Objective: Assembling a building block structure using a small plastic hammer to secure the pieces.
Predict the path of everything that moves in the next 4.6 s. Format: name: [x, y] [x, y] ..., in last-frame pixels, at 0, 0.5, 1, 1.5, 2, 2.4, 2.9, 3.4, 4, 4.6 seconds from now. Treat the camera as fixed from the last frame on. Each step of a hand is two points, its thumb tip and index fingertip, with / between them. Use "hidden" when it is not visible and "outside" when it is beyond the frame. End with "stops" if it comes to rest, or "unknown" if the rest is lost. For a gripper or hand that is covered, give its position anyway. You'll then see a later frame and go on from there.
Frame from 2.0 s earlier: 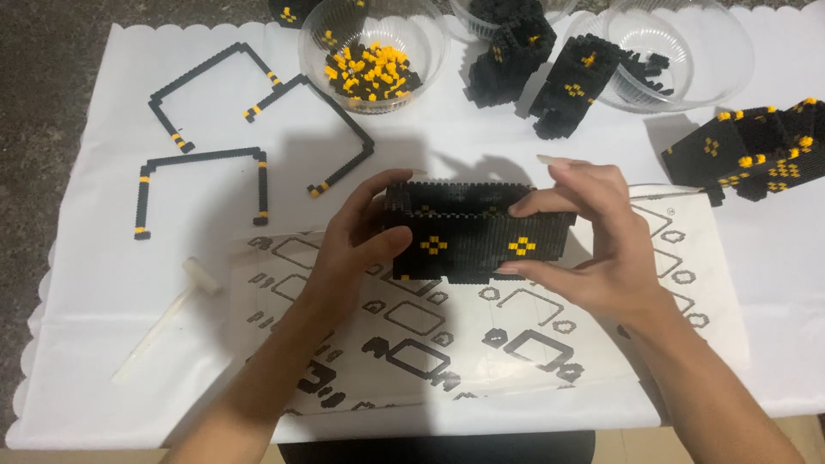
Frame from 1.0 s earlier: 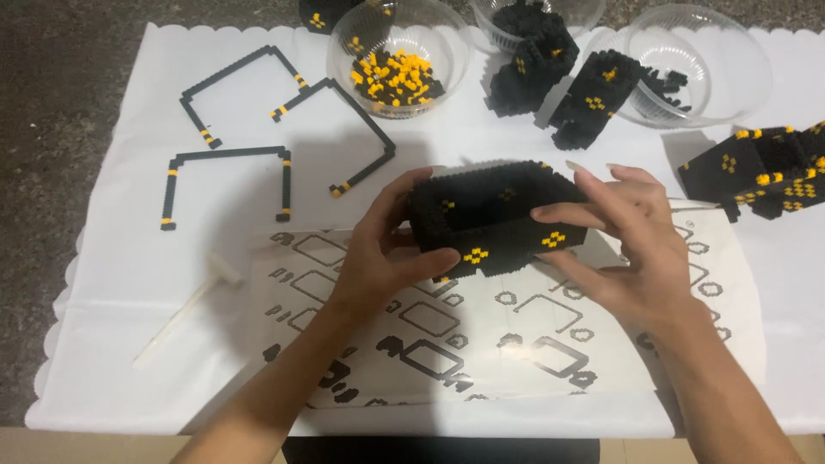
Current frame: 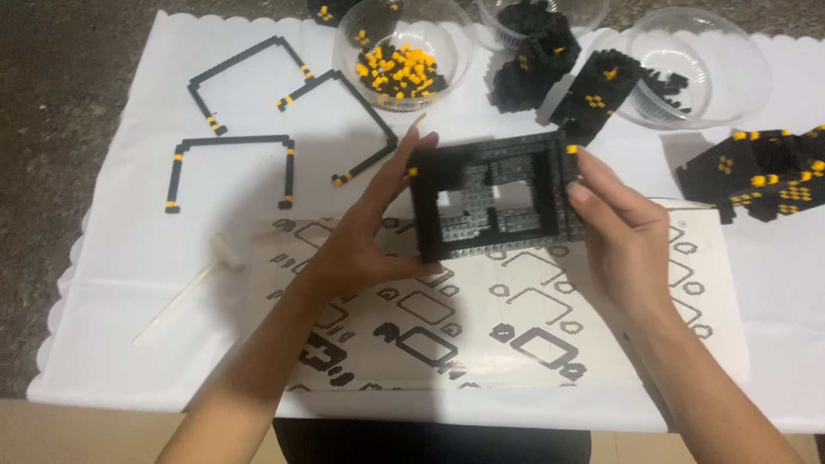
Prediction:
black block box with yellow flower motifs: [496, 197] [502, 201] [492, 197] [491, 200] [502, 207] [497, 207] [490, 209] [493, 206] [499, 205] [471, 236]
left hand: [444, 267]/[414, 132] [450, 262]/[403, 127] [437, 250]/[393, 124] [428, 252]/[381, 116] [436, 265]/[388, 125] [430, 267]/[397, 129] [426, 253]/[415, 150] [422, 243]/[413, 142] [428, 268]/[416, 142] [393, 302]/[381, 195]
right hand: [576, 194]/[578, 156] [579, 197]/[591, 147] [562, 207]/[585, 152] [581, 189]/[575, 166] [586, 190]/[612, 141] [585, 191]/[588, 152] [615, 187]/[558, 153] [549, 251]/[557, 145] [548, 257]/[573, 138] [524, 277]/[516, 164]

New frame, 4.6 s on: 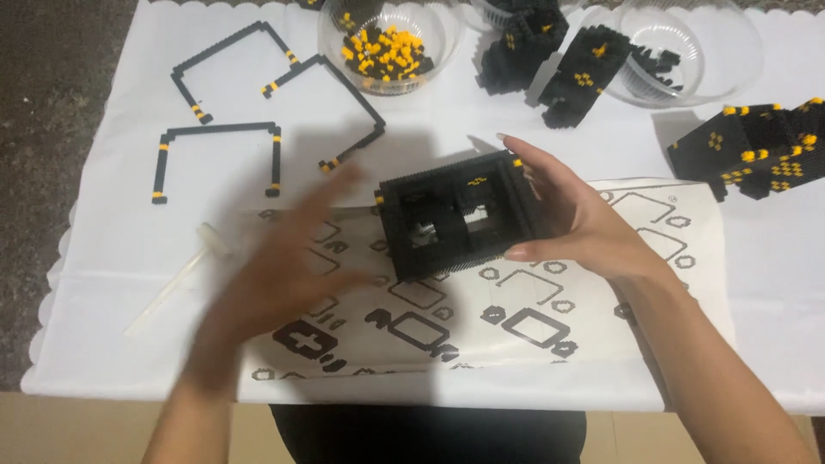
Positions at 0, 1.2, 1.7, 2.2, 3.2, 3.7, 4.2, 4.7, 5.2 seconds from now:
small white plastic hammer: [186, 268] [479, 132] [482, 141] [477, 148] [499, 123] [478, 142] [454, 155] [463, 146] [466, 148]
left hand: [380, 283]/[366, 176] [451, 144]/[461, 149] [450, 155]/[468, 153] [444, 162]/[457, 156] [466, 134]/[492, 112] [455, 158]/[469, 140] [438, 160]/[452, 151] [437, 154]/[467, 127] [436, 160]/[463, 136]
right hand: [510, 254]/[502, 141] [500, 279]/[486, 164] [502, 280]/[489, 168] [502, 279]/[492, 167] [501, 280]/[491, 168] stops

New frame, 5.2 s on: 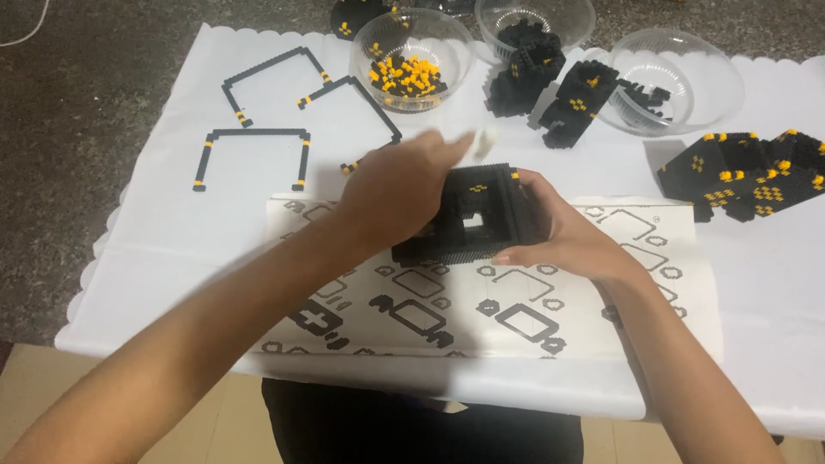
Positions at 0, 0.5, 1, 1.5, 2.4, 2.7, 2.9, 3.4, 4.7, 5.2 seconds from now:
black block box with yellow flower motifs: [463, 215] [462, 214] [461, 215] [458, 216] [456, 216] [455, 216] [455, 218] [455, 217] [461, 242] [459, 241]
small white plastic hammer: [467, 150] [462, 153] [472, 119] [494, 142] [491, 147] [487, 146] [489, 145] [485, 145] [457, 112] [474, 137]
left hand: [442, 159]/[465, 142] [440, 168]/[458, 156] [452, 131]/[465, 114] [502, 151]/[491, 155] [499, 161]/[490, 161] [494, 163]/[492, 170] [496, 167]/[490, 172] [495, 165]/[489, 170] [452, 111]/[457, 133] [459, 141]/[474, 126]
right hand: [490, 272]/[489, 176] [490, 272]/[489, 176] [487, 271]/[490, 176] [486, 275]/[486, 179] [482, 273]/[484, 172] [483, 271]/[485, 169] [485, 266]/[487, 172] [480, 272]/[481, 177] [524, 229]/[497, 172] [498, 203]/[480, 174]

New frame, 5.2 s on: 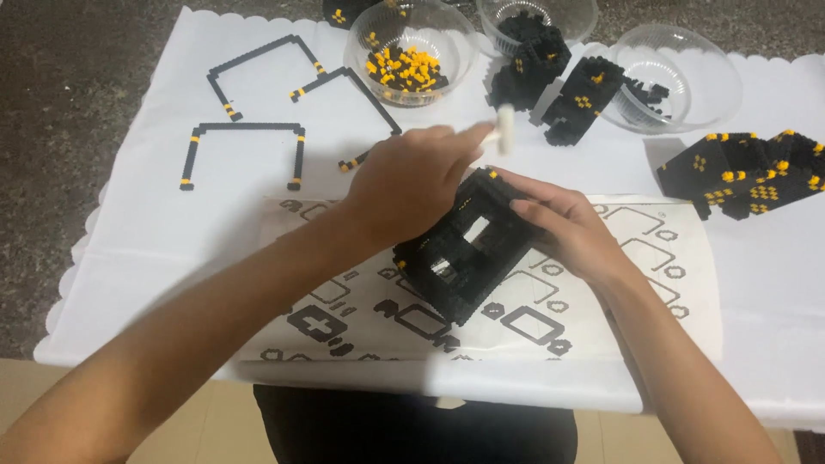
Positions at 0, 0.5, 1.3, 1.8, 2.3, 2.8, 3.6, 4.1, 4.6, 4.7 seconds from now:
small white plastic hammer: [487, 138] [479, 148] [387, 167] [320, 181] [268, 207] [229, 246] [452, 159] [454, 164] [479, 182] [485, 173]
left hand: [472, 143]/[486, 126] [462, 156]/[480, 131] [388, 175]/[392, 164] [322, 191]/[327, 156] [262, 221]/[267, 186] [354, 178]/[355, 160] [405, 190]/[437, 146] [402, 193]/[441, 148] [427, 219]/[466, 169] [431, 203]/[476, 154]
right hand: [509, 205]/[488, 174] [514, 207]/[490, 174] [526, 226]/[518, 174] [527, 228]/[528, 177] [538, 221]/[533, 172] [536, 227]/[530, 165] [491, 204]/[478, 188] [497, 203]/[484, 175] [511, 185]/[492, 191] [512, 184]/[489, 184]

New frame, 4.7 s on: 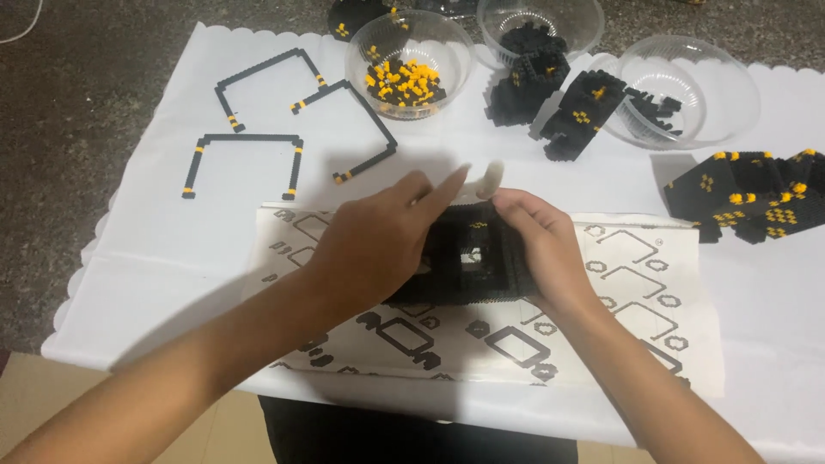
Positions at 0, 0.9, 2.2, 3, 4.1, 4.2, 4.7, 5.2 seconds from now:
black block box with yellow flower motifs: [460, 254] [458, 254] [491, 268] [663, 332] [587, 295] [565, 285] [549, 287] [593, 295]
small white plastic hammer: [469, 188] [474, 195] [465, 177] [805, 182] [426, 175] [439, 243] [398, 177] [460, 263]
left hand: [415, 217]/[459, 169] [427, 228]/[464, 179] [471, 202]/[474, 161] [769, 253]/outside [382, 257]/[444, 203] [389, 286]/[447, 227] [316, 244]/[390, 160] [366, 289]/[462, 244]
right hand: [499, 199]/[478, 198] [512, 197]/[488, 208] [598, 317]/[604, 250] [702, 404]/[674, 286] [622, 346]/[585, 218] [595, 334]/[568, 237] [578, 345]/[566, 208] [610, 354]/[592, 252]

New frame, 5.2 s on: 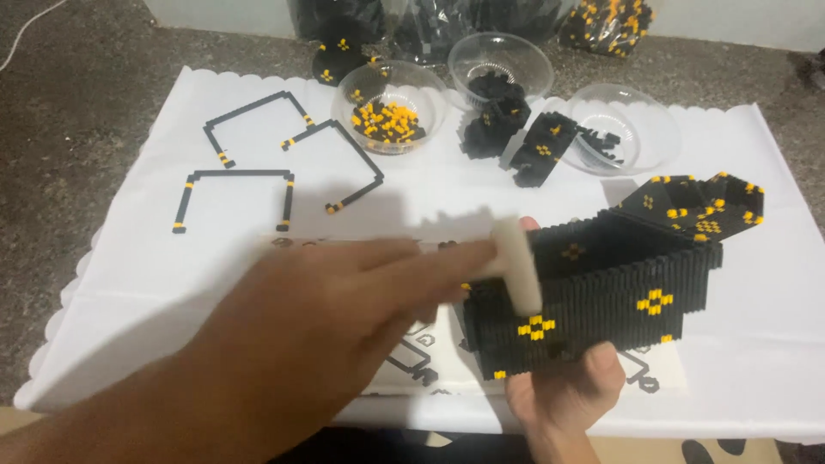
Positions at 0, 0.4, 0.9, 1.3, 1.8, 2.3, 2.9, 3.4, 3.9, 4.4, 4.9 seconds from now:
black block box with yellow flower motifs: [580, 296] [579, 303] [567, 299] [568, 300] [577, 302] [591, 296] [611, 295] [617, 296] [646, 302] [660, 301] [661, 303]
small white plastic hammer: [490, 268] [513, 215] [712, 256] [757, 323] [796, 324] [758, 300] [665, 216] [644, 246] [579, 287] [593, 325] [562, 315]
left hand: [412, 296]/[492, 253] [467, 250]/[504, 209] [641, 315]/[679, 242] [650, 262]/[711, 295] [663, 278]/[751, 286] [621, 291]/[726, 249] [662, 270]/[609, 233] [601, 282]/[591, 253] [582, 292]/[587, 261] [586, 289]/[578, 274] [599, 276]/[560, 278]
right hand: [600, 342]/[574, 262] [585, 354]/[572, 254] [533, 458]/[531, 380] outside/[498, 444] [509, 451]/[505, 434] [550, 381]/[538, 382] [585, 350]/[587, 281] [600, 349]/[568, 278] [642, 355]/[593, 243] [599, 448]/[579, 337] [632, 353]/[610, 266]

